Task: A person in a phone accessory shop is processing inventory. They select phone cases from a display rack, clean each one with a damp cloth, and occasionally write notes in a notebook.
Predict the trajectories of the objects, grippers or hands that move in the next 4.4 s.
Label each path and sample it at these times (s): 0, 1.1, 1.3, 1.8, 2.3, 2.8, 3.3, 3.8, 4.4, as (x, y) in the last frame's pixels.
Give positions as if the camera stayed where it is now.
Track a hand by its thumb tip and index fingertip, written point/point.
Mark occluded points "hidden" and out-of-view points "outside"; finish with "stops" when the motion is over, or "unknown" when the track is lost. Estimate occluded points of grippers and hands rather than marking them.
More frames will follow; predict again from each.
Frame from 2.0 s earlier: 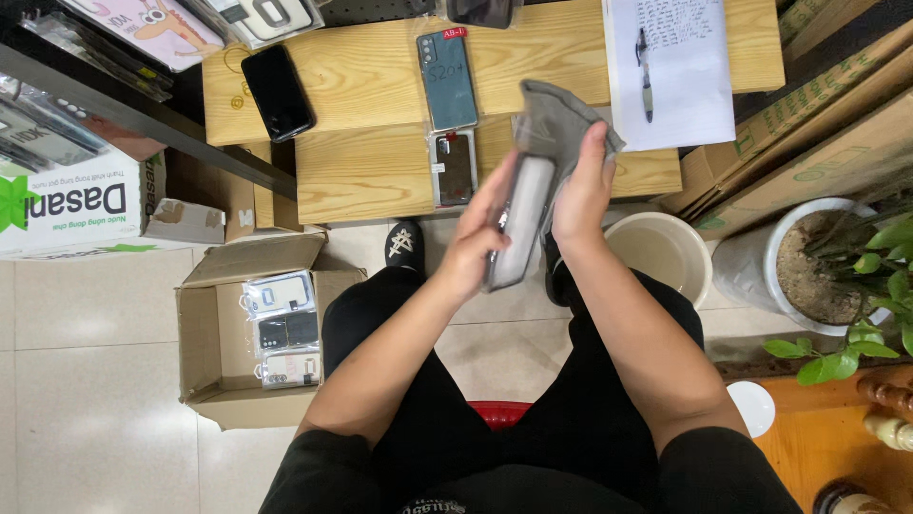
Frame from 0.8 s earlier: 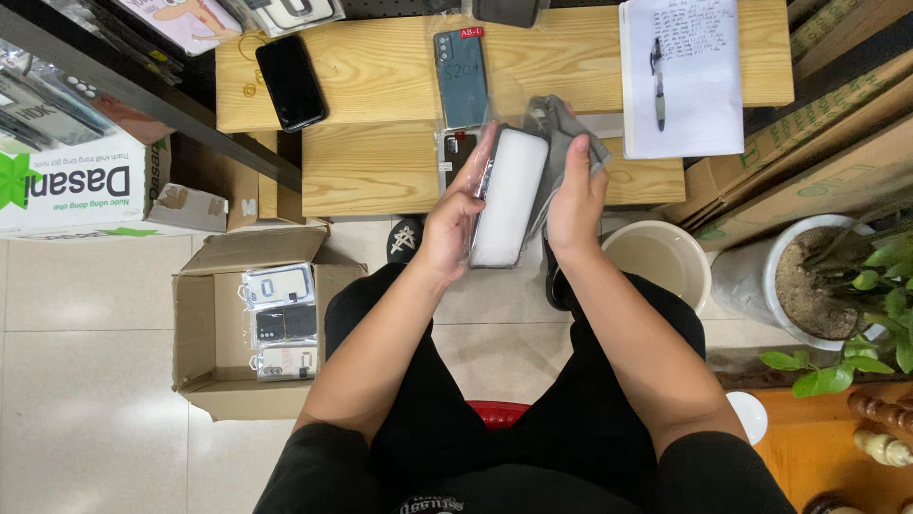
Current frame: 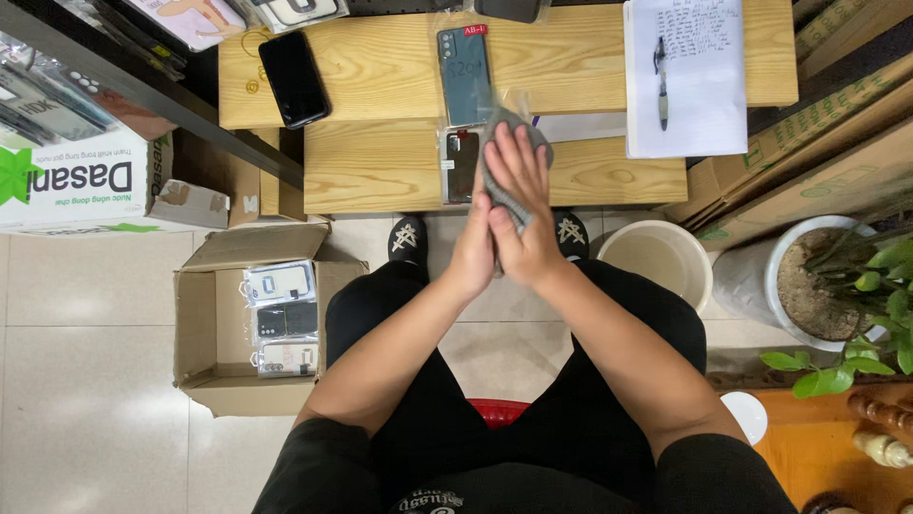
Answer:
gray cleaning cloth: (514, 157) (490, 179) (520, 160) (492, 189) (499, 181) (510, 160) (543, 149) (510, 160) (538, 180)
bagged black-edged phone case with white insert: (494, 228) (469, 201) (500, 229) (481, 232) (485, 228) (497, 233) (493, 237) (496, 251) (486, 216)
left hand: (485, 191)/(492, 149) (446, 174)/(481, 134) (494, 201)/(514, 165) (423, 177)/(494, 143) (410, 169)/(484, 138) (480, 209)/(496, 142) (494, 216)/(492, 142) (491, 236)/(496, 158) (478, 192)/(461, 124)
right hand: (498, 214)/(491, 148) (470, 252)/(461, 180) (509, 220)/(501, 147) (474, 257)/(448, 195) (470, 239)/(459, 182) (501, 186)/(502, 133) (537, 182)/(527, 136) (490, 218)/(477, 167) (542, 159)/(544, 170)

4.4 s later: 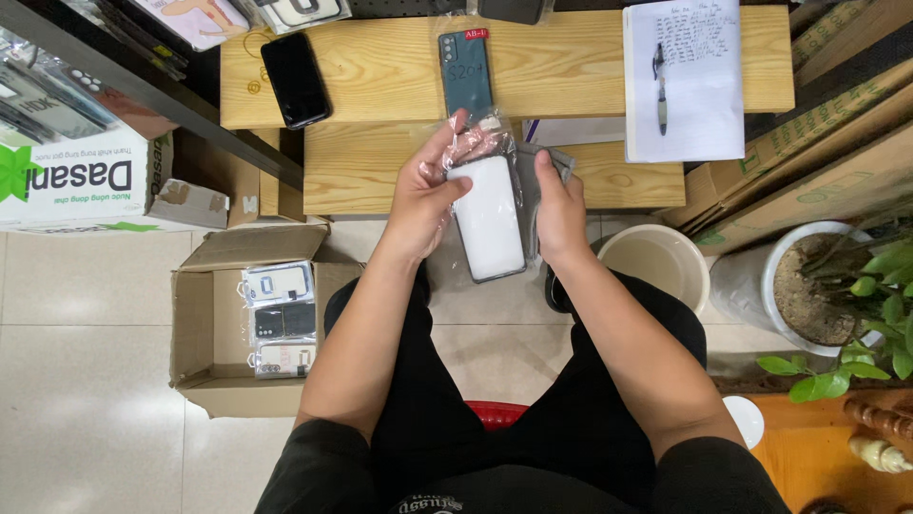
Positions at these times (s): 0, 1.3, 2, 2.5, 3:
gray cleaning cloth: (539, 183) (517, 152) (473, 237) (588, 154) (582, 161)
bagged black-edged phone case with white insert: (488, 217) (487, 237) (378, 129) (463, 86) (468, 76)
left hand: (480, 193)/(465, 125) (474, 182)/(497, 151) (348, 116)/(360, 107) (444, 63)/(426, 56) (470, 81)/(445, 32)
right hand: (544, 161)/(545, 172) (484, 206)/(484, 144) (497, 211)/(480, 227) (652, 122)/(635, 126) (647, 126)/(633, 132)

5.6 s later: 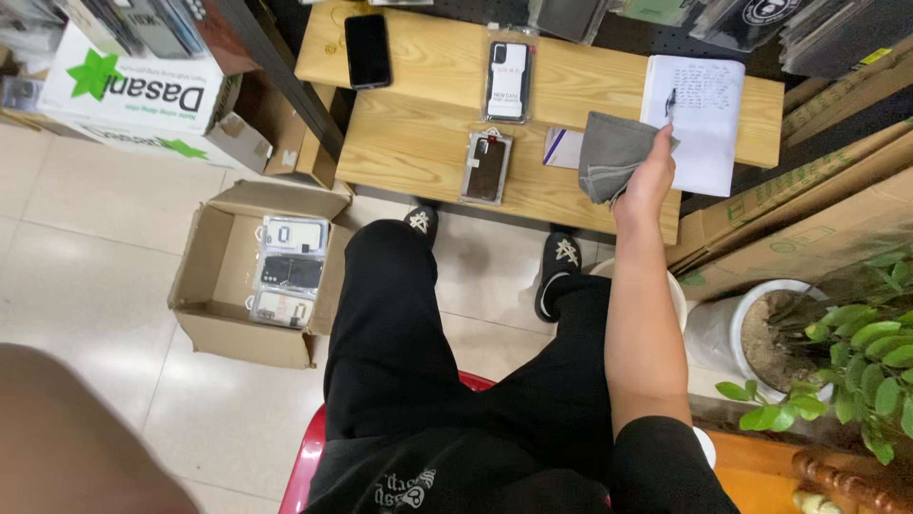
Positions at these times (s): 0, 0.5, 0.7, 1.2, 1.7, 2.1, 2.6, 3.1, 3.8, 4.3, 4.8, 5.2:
gray cleaning cloth: (616, 154) (615, 168) (616, 166) (594, 165) (544, 175) (530, 176) (525, 176) (514, 190) (582, 140) (654, 128) (601, 153) (582, 150)
dark brown phone case in clear box: (486, 168) (486, 168) (486, 168) (486, 168) hidden hidden hidden hidden (460, 146) (557, 187) (536, 200) (539, 202)
right hand: (663, 117)/(648, 137) (672, 148)/(652, 142) (670, 146)/(648, 139) (658, 141)/(613, 132) (564, 175)/(570, 155) (560, 191)/(570, 167) (568, 192)/(578, 179) (554, 166)/(527, 169) (629, 110)/(624, 125) (682, 109)/(676, 132) (585, 164)/(607, 175) (578, 196)/(603, 167)

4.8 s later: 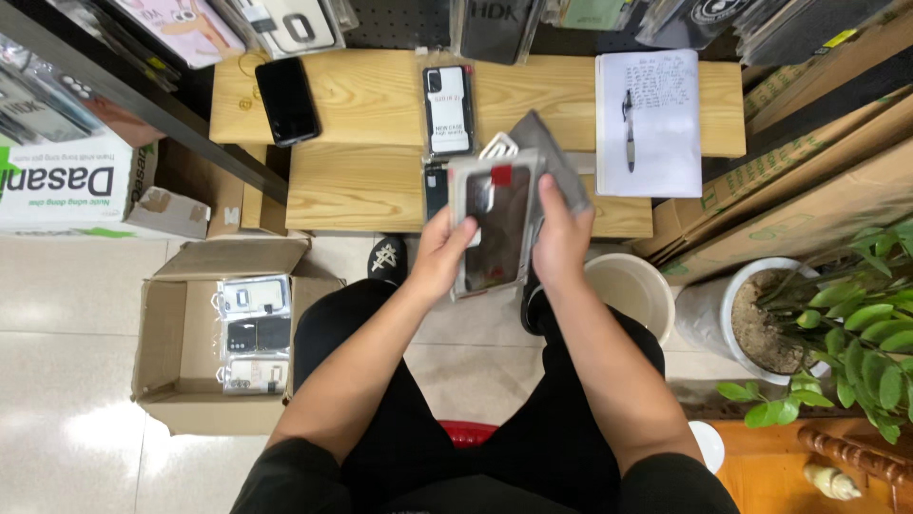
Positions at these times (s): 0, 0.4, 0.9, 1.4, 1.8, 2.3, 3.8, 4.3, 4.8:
gray cleaning cloth: (553, 166) (531, 172) (518, 202) (498, 209) (477, 221) (424, 280) (422, 289) (492, 193) (451, 240)
dark brown phone case in clear box: (494, 226) (493, 241) (480, 253) (472, 287) (456, 258) (402, 195) (399, 199) (472, 259) (440, 221)
left hand: (473, 226)/(481, 203) (469, 292)/(504, 212) (476, 282)/(502, 197) (446, 240)/(500, 220) (422, 200)/(486, 197) (343, 171)/(414, 145) (336, 163)/(412, 146) (453, 202)/(489, 198) (385, 175)/(462, 170)
right hand: (538, 183)/(565, 186) (535, 224)/(557, 187) (512, 269)/(527, 191) (477, 302)/(459, 227) (441, 311)/(421, 250) (422, 360)/(386, 314) (421, 347)/(385, 309) (479, 251)/(475, 177) (418, 301)/(403, 249)

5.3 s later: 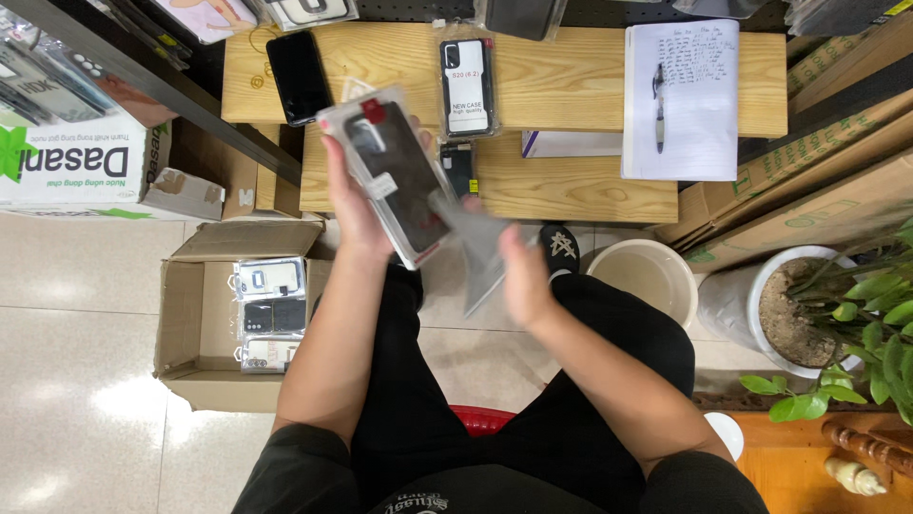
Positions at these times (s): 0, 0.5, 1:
gray cleaning cloth: (478, 250) (511, 168) (445, 239)
dark brown phone case in clear box: (391, 177) (484, 243) (391, 176)
left hand: (325, 142)/(400, 119) (442, 182)/(505, 181) (316, 146)/(393, 113)
right hand: (510, 233)/(507, 228) (498, 211)/(500, 157) (447, 276)/(432, 232)

